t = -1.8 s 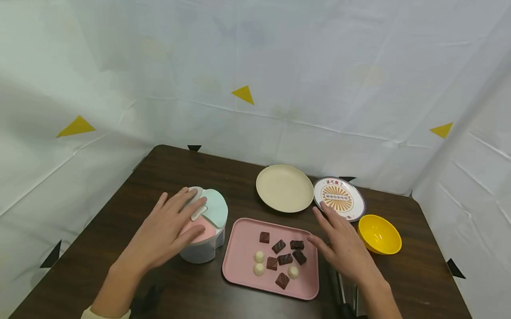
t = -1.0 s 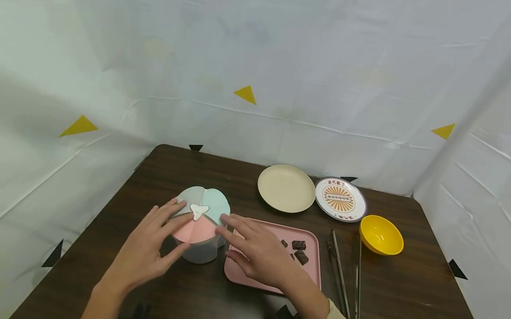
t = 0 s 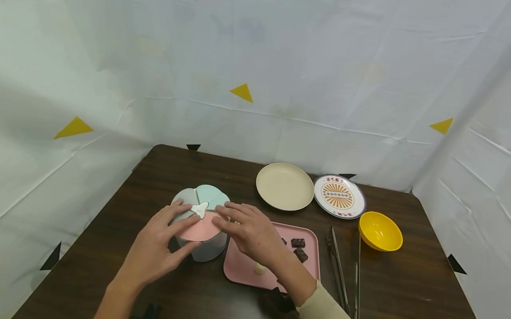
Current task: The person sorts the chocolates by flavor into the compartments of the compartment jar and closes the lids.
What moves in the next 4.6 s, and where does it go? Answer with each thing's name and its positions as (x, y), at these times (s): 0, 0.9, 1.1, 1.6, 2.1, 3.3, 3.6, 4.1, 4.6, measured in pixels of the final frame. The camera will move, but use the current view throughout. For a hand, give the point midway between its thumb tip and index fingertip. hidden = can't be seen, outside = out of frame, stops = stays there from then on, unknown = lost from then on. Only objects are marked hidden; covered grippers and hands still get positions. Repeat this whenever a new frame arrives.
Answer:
left hand: (205, 227) (213, 223) (212, 221) (200, 212) (200, 210) (209, 209) stops
right hand: (225, 221) (230, 212) (230, 211) (233, 205) (230, 202) (232, 200) (232, 201) (278, 214) (347, 243)

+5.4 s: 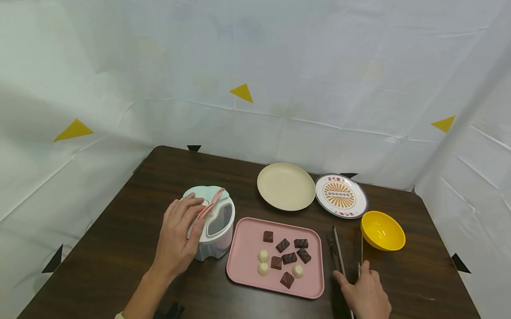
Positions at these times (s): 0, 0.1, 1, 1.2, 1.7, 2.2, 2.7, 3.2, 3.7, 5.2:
metal tongs: (350, 272) (351, 272) (345, 253) (334, 251) (323, 255) (318, 253) (317, 253) (309, 243) (275, 226) (245, 228)
dark rectangular chocolate: (301, 244) (301, 244) (301, 244) (301, 244) (301, 244) (302, 244) (302, 244) (292, 233) (257, 215) hidden
right hand: (348, 264) (347, 264) (346, 251) (335, 249) (323, 250) (320, 251) (320, 252) (315, 243) (286, 232) (256, 230)

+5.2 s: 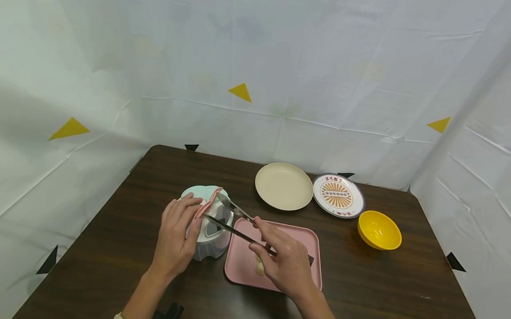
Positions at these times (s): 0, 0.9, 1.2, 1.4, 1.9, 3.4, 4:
metal tongs: (246, 228) (297, 232) (309, 246) (308, 249) (305, 250) (290, 233) (251, 229)
dark rectangular chocolate: (280, 245) (280, 245) (280, 245) (280, 245) (282, 246) (261, 215) (226, 215)
right hand: (255, 230) (301, 234) (313, 246) (312, 249) (308, 250) (297, 235) (266, 233)

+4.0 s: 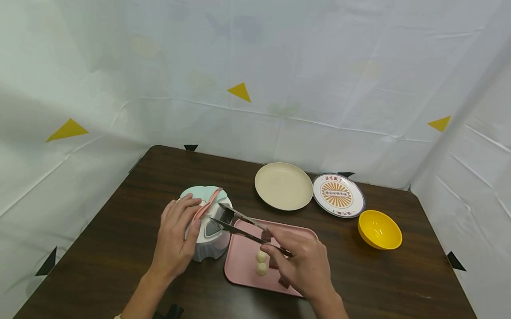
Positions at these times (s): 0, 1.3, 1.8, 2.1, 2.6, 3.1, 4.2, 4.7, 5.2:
metal tongs: (251, 229) (261, 228) (316, 238) (331, 254) (332, 263) (331, 263) (330, 253) (332, 261) (323, 250)
dark rectangular chocolate: (307, 259) (307, 259) (307, 259) (307, 259) (307, 259) (308, 256) (308, 253) (308, 251) (298, 238)
right hand: (266, 234) (276, 231) (321, 239) (336, 254) (340, 264) (337, 264) (336, 253) (338, 262) (328, 252)

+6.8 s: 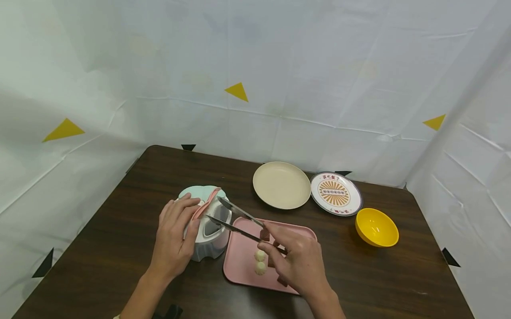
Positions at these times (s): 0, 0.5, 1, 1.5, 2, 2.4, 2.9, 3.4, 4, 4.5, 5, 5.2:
metal tongs: (250, 227) (286, 228) (318, 253) (316, 262) (315, 260) (313, 260) (313, 252) (295, 235) (252, 229) (247, 227) (247, 227) (252, 228)
dark rectangular chocolate: (288, 260) (288, 260) (288, 260) (288, 260) (292, 256) (291, 253) (290, 239) (269, 220) (227, 217) (220, 215) hidden hidden
right hand: (263, 231) (296, 231) (323, 254) (320, 262) (319, 262) (318, 262) (319, 253) (304, 239) (269, 234) (262, 234) (262, 232) (267, 230)

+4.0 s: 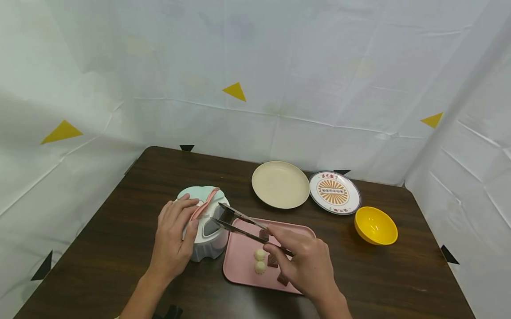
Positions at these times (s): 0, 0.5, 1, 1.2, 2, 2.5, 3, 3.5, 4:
metal tongs: (251, 229) (245, 227) (245, 227) (251, 228) (329, 240) (353, 259) (353, 265) (350, 266) (348, 266)
right hand: (268, 234) (261, 233) (261, 231) (266, 230) (333, 241) (357, 258) (355, 263) (352, 264) (345, 268)

